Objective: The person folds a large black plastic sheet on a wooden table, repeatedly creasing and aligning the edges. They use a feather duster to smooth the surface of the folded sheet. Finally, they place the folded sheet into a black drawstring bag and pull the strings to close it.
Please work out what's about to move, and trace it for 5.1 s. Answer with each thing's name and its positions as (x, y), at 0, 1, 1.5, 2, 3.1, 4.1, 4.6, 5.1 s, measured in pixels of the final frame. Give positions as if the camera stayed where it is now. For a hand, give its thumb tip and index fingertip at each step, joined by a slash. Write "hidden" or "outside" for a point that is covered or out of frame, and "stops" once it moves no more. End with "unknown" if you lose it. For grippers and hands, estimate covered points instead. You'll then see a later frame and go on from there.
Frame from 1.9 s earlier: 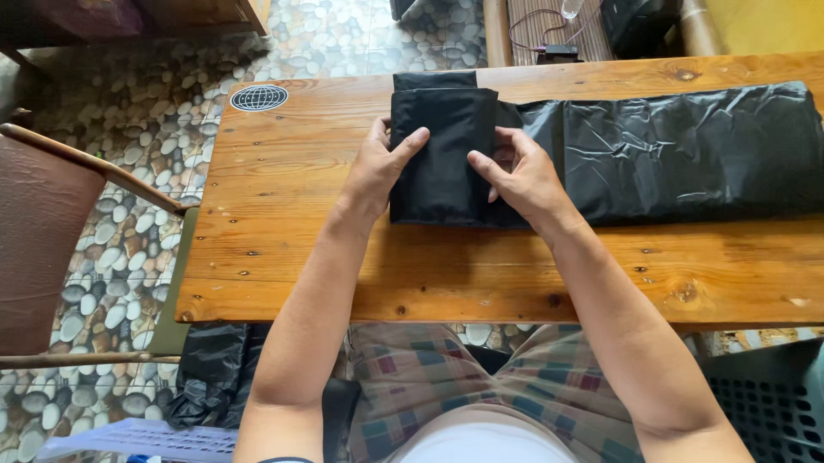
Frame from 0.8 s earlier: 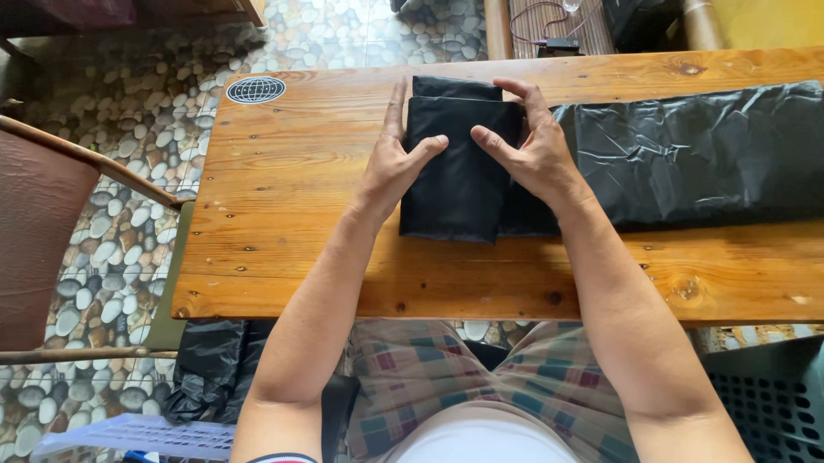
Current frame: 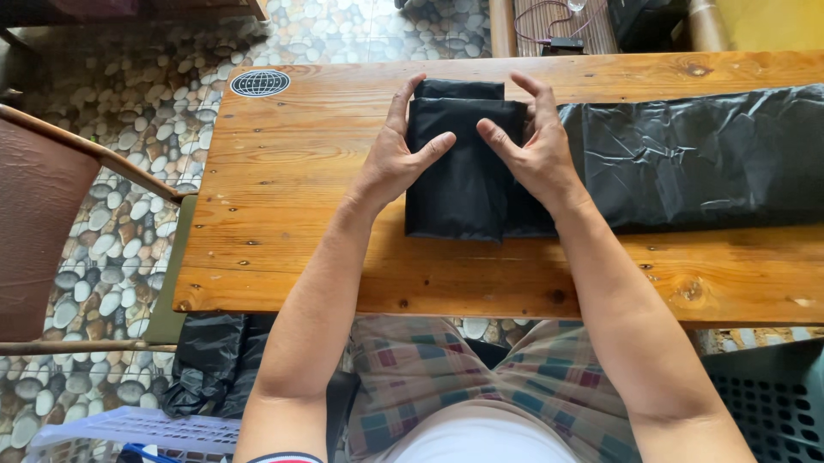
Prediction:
black plastic sheet: (608, 162) (594, 153) (602, 151) (596, 148) (603, 150) (604, 154) (600, 157) (579, 191)
left hand: (451, 135)/(422, 74) (427, 128)/(388, 86) (436, 128)/(396, 79) (455, 153)/(441, 123) (458, 151)/(443, 119) (464, 163)/(455, 118) (482, 182)/(474, 145) (455, 213)/(450, 175)
right hand: (482, 125)/(509, 74) (460, 179)/(476, 125) (445, 192)/(445, 151) (514, 181)/(508, 157) (474, 213)/(490, 217) (461, 224)/(465, 188) (523, 215)/(528, 178) (663, 224)/(679, 196)

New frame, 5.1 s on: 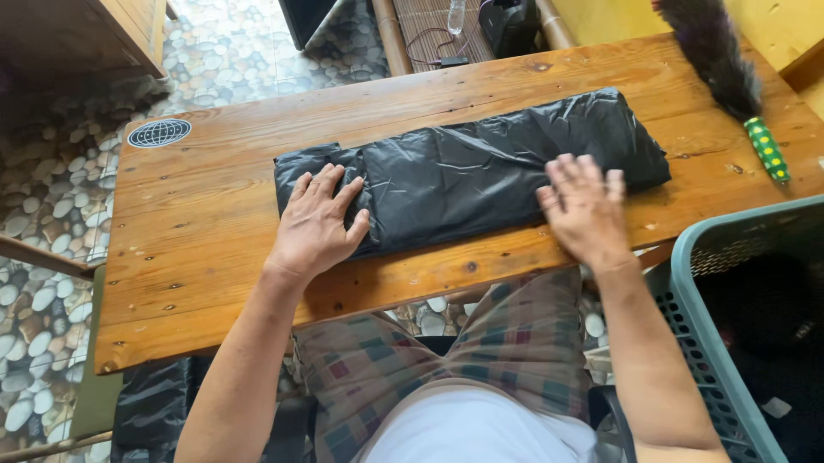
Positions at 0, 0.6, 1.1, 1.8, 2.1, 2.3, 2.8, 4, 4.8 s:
left hand: (369, 215)/(359, 184) (370, 214)/(360, 183) (359, 205)/(360, 178) (336, 196)/(332, 154) (308, 193)/(278, 167) (313, 194)/(278, 171) (319, 194)/(287, 164) (362, 214)/(360, 202) (385, 219)/(389, 186)
right hand: (541, 190)/(549, 166) (516, 212)/(523, 183) (369, 253)/(362, 203) (356, 258)/(346, 217) (355, 257)/(346, 217) (354, 258)/(347, 219) (352, 238)/(350, 217) (597, 191)/(604, 191) (594, 170)/(613, 184)

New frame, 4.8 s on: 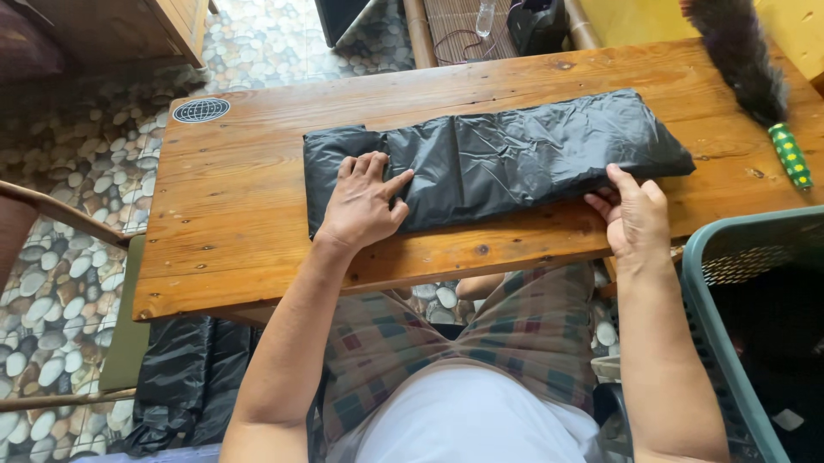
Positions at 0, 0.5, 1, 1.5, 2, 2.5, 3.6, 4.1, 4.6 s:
black plastic sheet: (494, 162) (494, 161) (487, 161) (442, 163) (411, 167) stops
left hand: (404, 201)/(410, 171) (401, 205)/(410, 176) (401, 206)/(411, 177) (403, 207)/(408, 178) (417, 237)/(391, 186) (376, 221)/(363, 165) (375, 186)/(355, 150) (386, 202)/(367, 159) (386, 208)/(370, 163)
right hand: (611, 166)/(630, 180) (561, 161)/(581, 165) (557, 162)/(584, 149) (510, 193)/(496, 162) (474, 212)/(443, 163) (444, 212)/(412, 159) (443, 209)/(401, 185) (444, 211)/(396, 183) (445, 221)/(405, 168)

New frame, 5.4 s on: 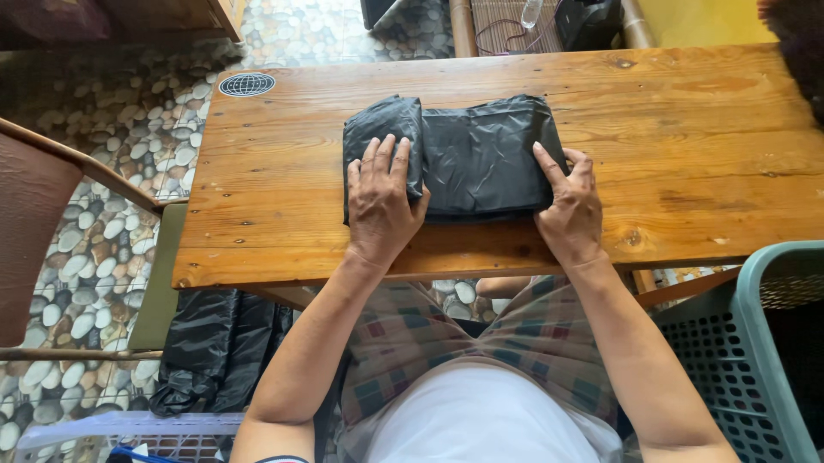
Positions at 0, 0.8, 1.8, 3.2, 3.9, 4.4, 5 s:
black plastic sheet: (455, 159) (450, 159) (461, 155) (453, 158) (533, 154) (528, 155) (536, 151)
feather duster with green handle: (805, 62) (805, 62) (805, 62) (805, 62) (805, 62) (805, 62) outside
left hand: (420, 187)/(407, 143) (418, 201)/(415, 152) (375, 183)/(355, 139) (386, 193)/(374, 145) (389, 194)/(401, 156) (424, 219)/(405, 158) (440, 205)/(409, 149)
right hand: (545, 193)/(537, 147) (526, 209)/(528, 138) (403, 177)/(402, 145) (478, 215)/(471, 149) (673, 157)/(680, 145) (725, 139)/(799, 125) outside

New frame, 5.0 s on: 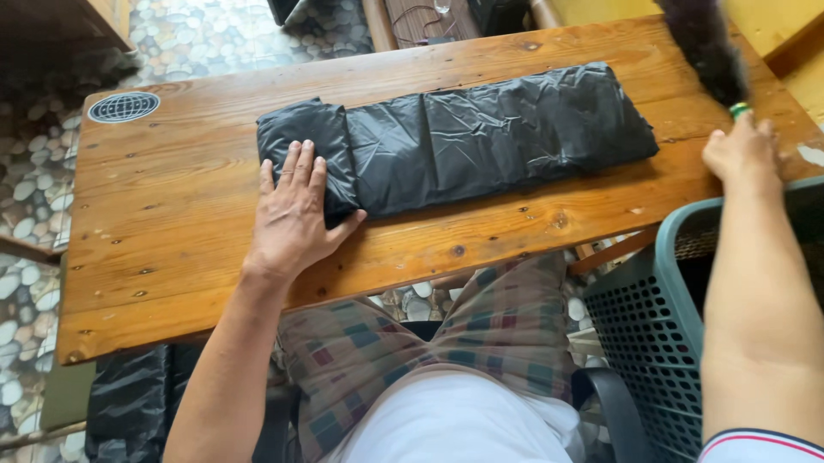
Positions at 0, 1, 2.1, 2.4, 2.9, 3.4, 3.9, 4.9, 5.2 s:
feather duster with green handle: (711, 54) (390, 178) (494, 164) (498, 158) (420, 190) (521, 142) (520, 146) (673, 60) (675, 52)
left hand: (364, 214)/(322, 158) (326, 170)/(325, 151) stops
right hand: (720, 132)/(747, 115) (477, 285)/(462, 239) (564, 260)/(555, 239) (545, 293)/(542, 251) (509, 293)/(503, 252) (576, 234)/(574, 209) (578, 239)/(571, 216) (678, 133)/(694, 116) (683, 130)/(699, 122)

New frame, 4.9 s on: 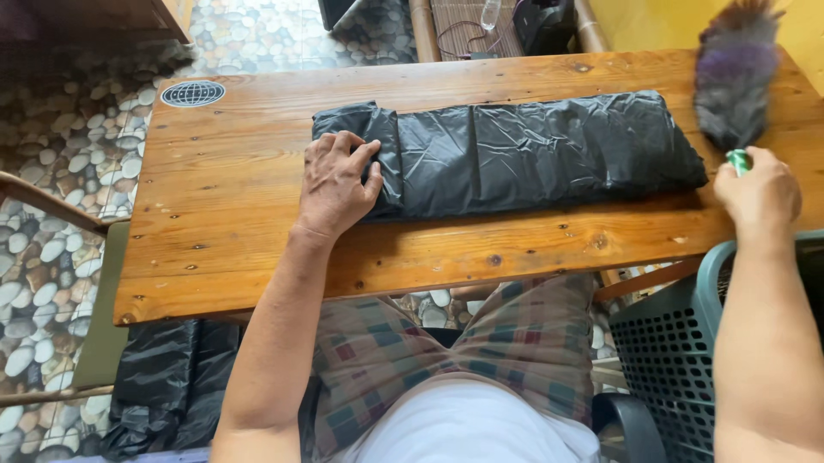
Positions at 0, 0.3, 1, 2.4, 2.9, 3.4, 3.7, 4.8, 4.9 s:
black plastic sheet: (506, 156) (505, 155) (520, 155) (515, 150) (518, 151) (519, 150) (520, 151) stops
feather duster with green handle: (734, 93) (736, 85) (705, 91) stops
left hand: (378, 166)/(378, 144) (378, 164)/(376, 144) (355, 146)/(368, 133) (381, 169)/(374, 148) (331, 138)/(309, 137) (339, 131)/(329, 147) (338, 141)/(329, 146) (388, 140)/(375, 107) (397, 163)/(389, 130)
right hand: (728, 166)/(747, 151) (733, 164)/(751, 157) (390, 221)/(397, 211) (394, 165)/(388, 130) (392, 179)/(383, 148) stops

